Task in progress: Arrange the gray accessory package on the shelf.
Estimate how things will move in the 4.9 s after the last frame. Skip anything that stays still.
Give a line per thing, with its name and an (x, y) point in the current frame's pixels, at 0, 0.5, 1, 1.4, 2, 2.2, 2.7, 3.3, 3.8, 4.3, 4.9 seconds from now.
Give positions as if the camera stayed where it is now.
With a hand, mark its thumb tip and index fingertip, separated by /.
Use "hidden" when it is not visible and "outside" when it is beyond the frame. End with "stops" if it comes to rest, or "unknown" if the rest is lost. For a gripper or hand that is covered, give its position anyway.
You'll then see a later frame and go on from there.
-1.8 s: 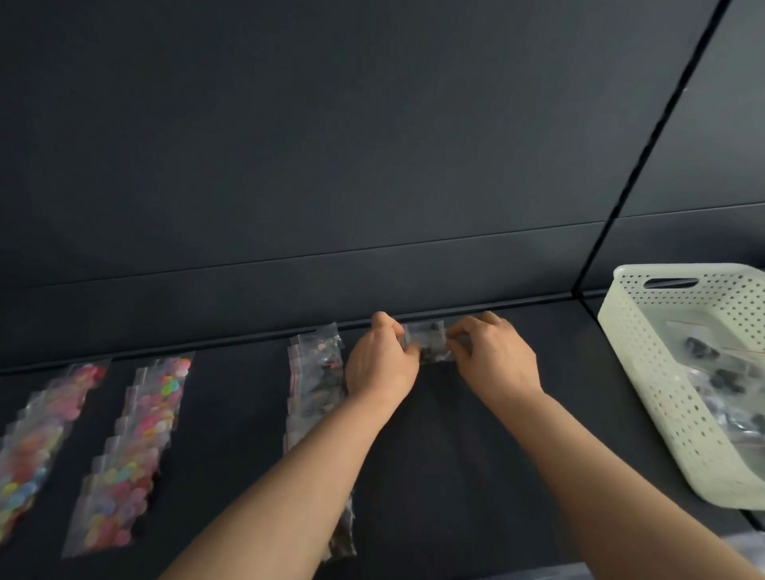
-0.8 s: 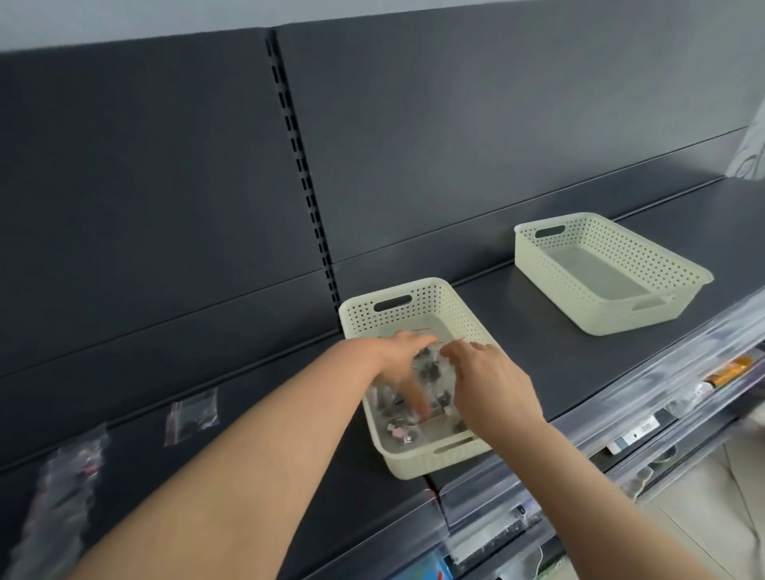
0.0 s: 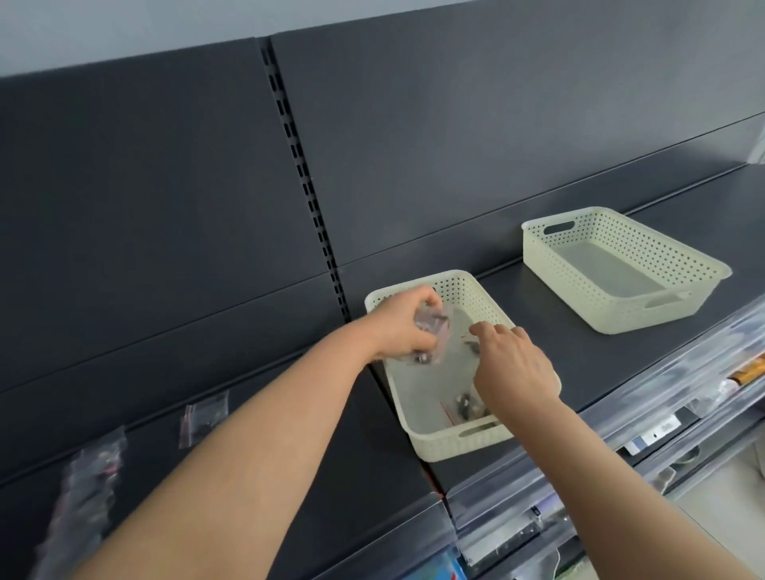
bunch of clear accessory bags: (428, 332) (315, 415) (298, 416) (323, 397) (333, 408) (333, 408) (333, 408) (333, 408) hidden hidden hidden
small clear bag of metal accessories: hidden hidden hidden (250, 453) (185, 455) (182, 455) (186, 422) (202, 425) (193, 430) (193, 430) hidden
small clear bag of pinkish accessories: hidden hidden hidden hidden hidden hidden hidden hidden (303, 397) (268, 373) (196, 411)
left hand: (430, 344)/(440, 316) (326, 406)/(323, 386) (306, 424)/(285, 429) (234, 438)/(240, 423) (173, 442)/(177, 430) (169, 447)/(174, 441) (182, 437)/(166, 428) (200, 418)/(185, 411) (303, 378)/(299, 383) (259, 364)/(261, 366) (193, 399)/(200, 399)
right hand: (497, 355)/(474, 324) (365, 382)/(343, 365) (317, 420)/(296, 380) (301, 429)/(266, 401) (201, 437)/(202, 441) (202, 430)/(199, 437) (202, 426)/(213, 401) (242, 398)/(229, 395) (317, 404)/(319, 353) (278, 404)/(308, 360) (226, 422)/(231, 406)

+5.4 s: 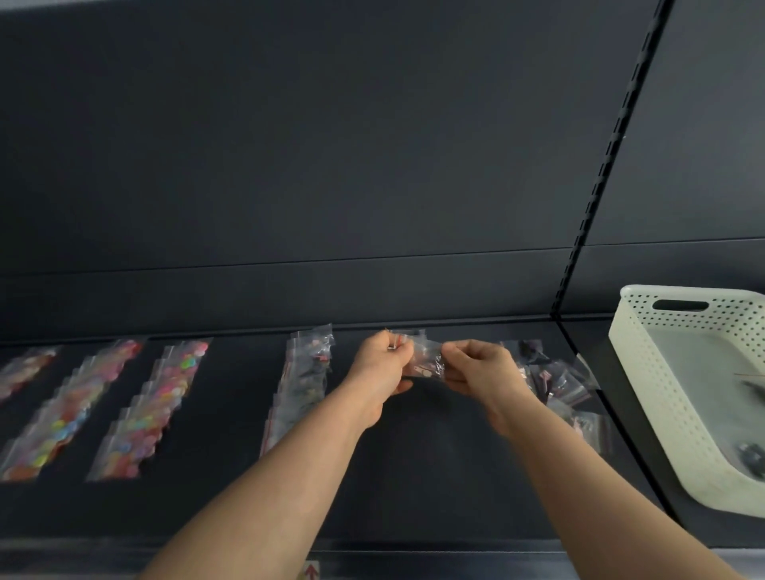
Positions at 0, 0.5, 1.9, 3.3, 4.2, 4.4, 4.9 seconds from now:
small clear bag of pinkish accessories: (423, 358) (402, 371) (408, 367) hidden hidden hidden hidden
small clear bag of silvery accessories: hidden (514, 386) (514, 342) (391, 381) (421, 378) (421, 378) hidden
small clear bag of gold accessories: hidden hidden hidden (512, 384) (520, 372) (513, 351) (475, 343)
left hand: (407, 339)/(413, 344) (392, 369)/(389, 365) (481, 325)/(489, 331) (384, 390)/(359, 362) (502, 369)/(503, 372) (494, 343)/(498, 333) (443, 337)/(450, 321)
right hand: (442, 345)/(438, 354) (417, 367)/(427, 352) (505, 360)/(515, 340) (421, 385)/(418, 381) (560, 389)/(552, 358) (528, 369)/(537, 331) (496, 368)/(500, 365)

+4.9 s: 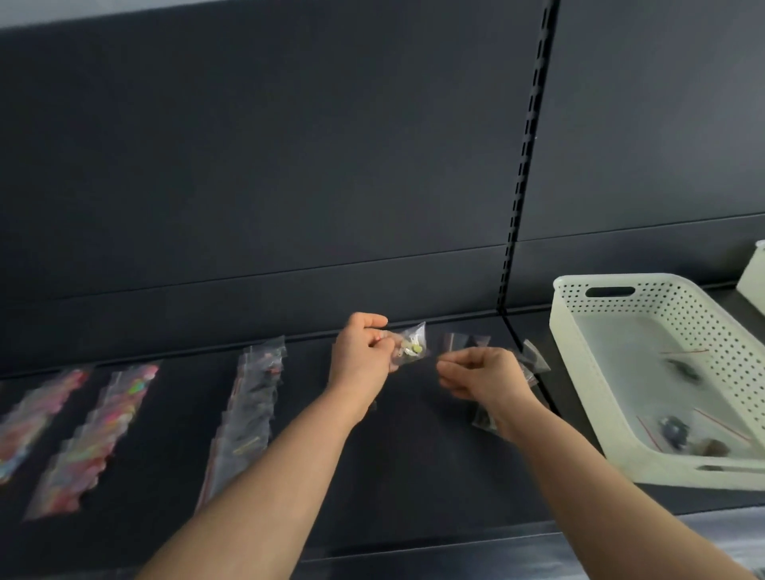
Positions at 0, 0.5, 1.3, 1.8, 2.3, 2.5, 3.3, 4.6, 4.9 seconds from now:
small clear bag of gold accessories: (410, 344) (393, 365) (345, 408) (341, 414) hidden hidden hidden hidden hidden
small clear bag of black accessories: (464, 342) (464, 342) (464, 342) (464, 342) (464, 342) (474, 346) (423, 363) hidden (353, 426)
left hand: (385, 341)/(388, 325) (365, 351)/(374, 337) (341, 396)/(330, 387) (330, 388)/(324, 371) (444, 346)/(439, 340) (460, 333)/(430, 323) (408, 354)/(405, 351) (407, 407)/(400, 403) (500, 398)/(475, 384)
right hand: (436, 366)/(439, 364) (398, 382)/(403, 362) (371, 406)/(383, 381) (376, 391)/(371, 392) (464, 379)/(476, 355) (482, 377)/(491, 357) (430, 371)/(429, 365) (465, 412)/(453, 400) (550, 442)/(531, 387)

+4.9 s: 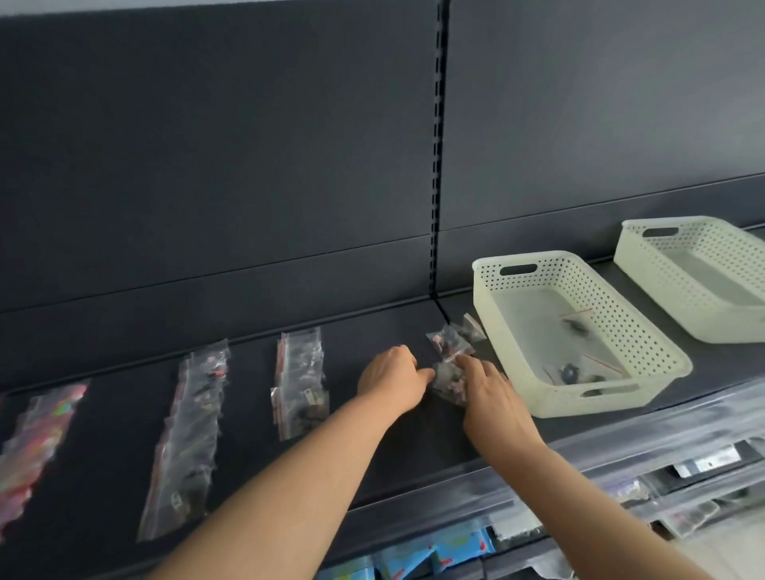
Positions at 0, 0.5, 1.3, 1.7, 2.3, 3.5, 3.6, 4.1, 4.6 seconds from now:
small clear bag of pale pink accessories: (448, 381) (435, 386) (380, 391) (325, 402) (299, 429) (304, 426) (304, 426) hidden hidden
small clear bag of gray accessories: hidden hidden hidden (441, 388) (441, 388) (433, 380) (418, 381) (380, 387) (299, 442)
left hand: (433, 367)/(412, 359) (449, 379)/(412, 377) (368, 375)/(372, 369) (304, 388)/(311, 388) (295, 428)/(262, 404) (419, 367)/(425, 360) (408, 369)/(414, 349) (361, 380)/(359, 369) (285, 443)/(265, 426)
right hand: (475, 397)/(458, 353) (458, 390)/(443, 355) (396, 384)/(395, 369) (325, 407)/(332, 394) (313, 420)/(320, 396) (436, 381)/(445, 346) (433, 384)/(432, 363) (392, 396)/(389, 391) (315, 448)/(321, 415)

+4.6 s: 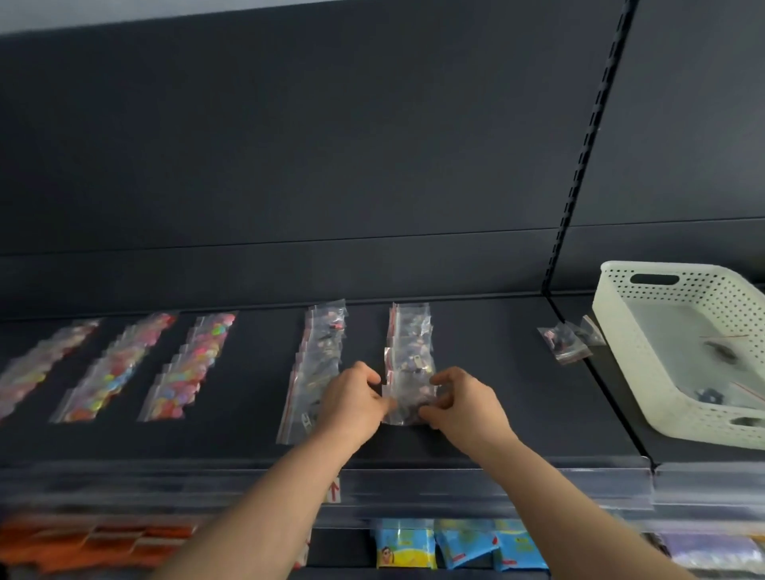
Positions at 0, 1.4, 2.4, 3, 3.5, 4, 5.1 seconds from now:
small clear bag of brassy accessories: (589, 332) (555, 342) (482, 354) (416, 406) stops
small clear bag of pink and dark accessories: (563, 343) (540, 360) hidden (523, 356) (523, 356) (535, 358) (495, 362)
left hand: (397, 397)/(380, 378) (554, 331)/(542, 317) (474, 333)/(476, 339) (406, 405)/(393, 391) (401, 377)/(400, 370) (520, 340)/(493, 322) (485, 343)/(487, 350)
right hand: (425, 407)/(431, 380) (556, 389)/(556, 375) (499, 367)/(500, 351) (432, 413)/(442, 391) (468, 391)/(456, 380) (552, 396)/(544, 391) (524, 357)/(508, 367)

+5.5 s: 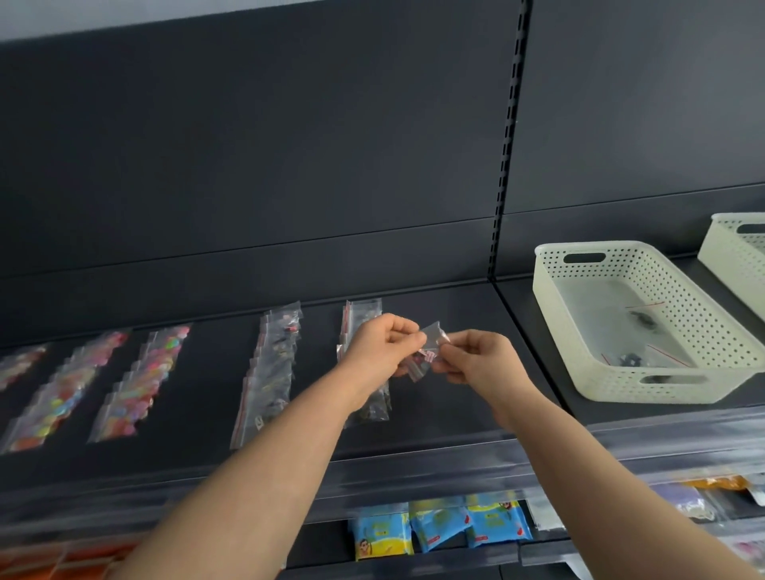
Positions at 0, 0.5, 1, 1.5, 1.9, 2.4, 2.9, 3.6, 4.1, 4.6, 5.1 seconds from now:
small clear bag of pink and dark accessories: (427, 350) (390, 362) (356, 423) (370, 424) hidden hidden hidden hidden hidden hidden hidden
few red-striped zip bags of dark accessories: (642, 349) (642, 349) (642, 349) (642, 349) (642, 349) (642, 349) (683, 342) (489, 345) (468, 350) (460, 315) (418, 350)
left hand: (424, 337)/(422, 333) (371, 360)/(372, 347) (355, 417)/(336, 387) (410, 362)/(409, 354) (600, 309)/(604, 299) (690, 339)/(680, 303) (659, 354)/(674, 347) (479, 348)/(484, 332) (463, 341)/(454, 339) (438, 310)/(441, 312) (402, 348)/(403, 350)
right hand: (443, 349)/(435, 348) (404, 359)/(401, 368) (374, 414)/(390, 404) (470, 365)/(458, 362) (667, 321)/(634, 306) (721, 326)/(694, 283) (723, 320)/(697, 276) (531, 321)/(506, 301) (465, 375)/(460, 362) (458, 341)/(478, 309) (428, 352)/(421, 354)

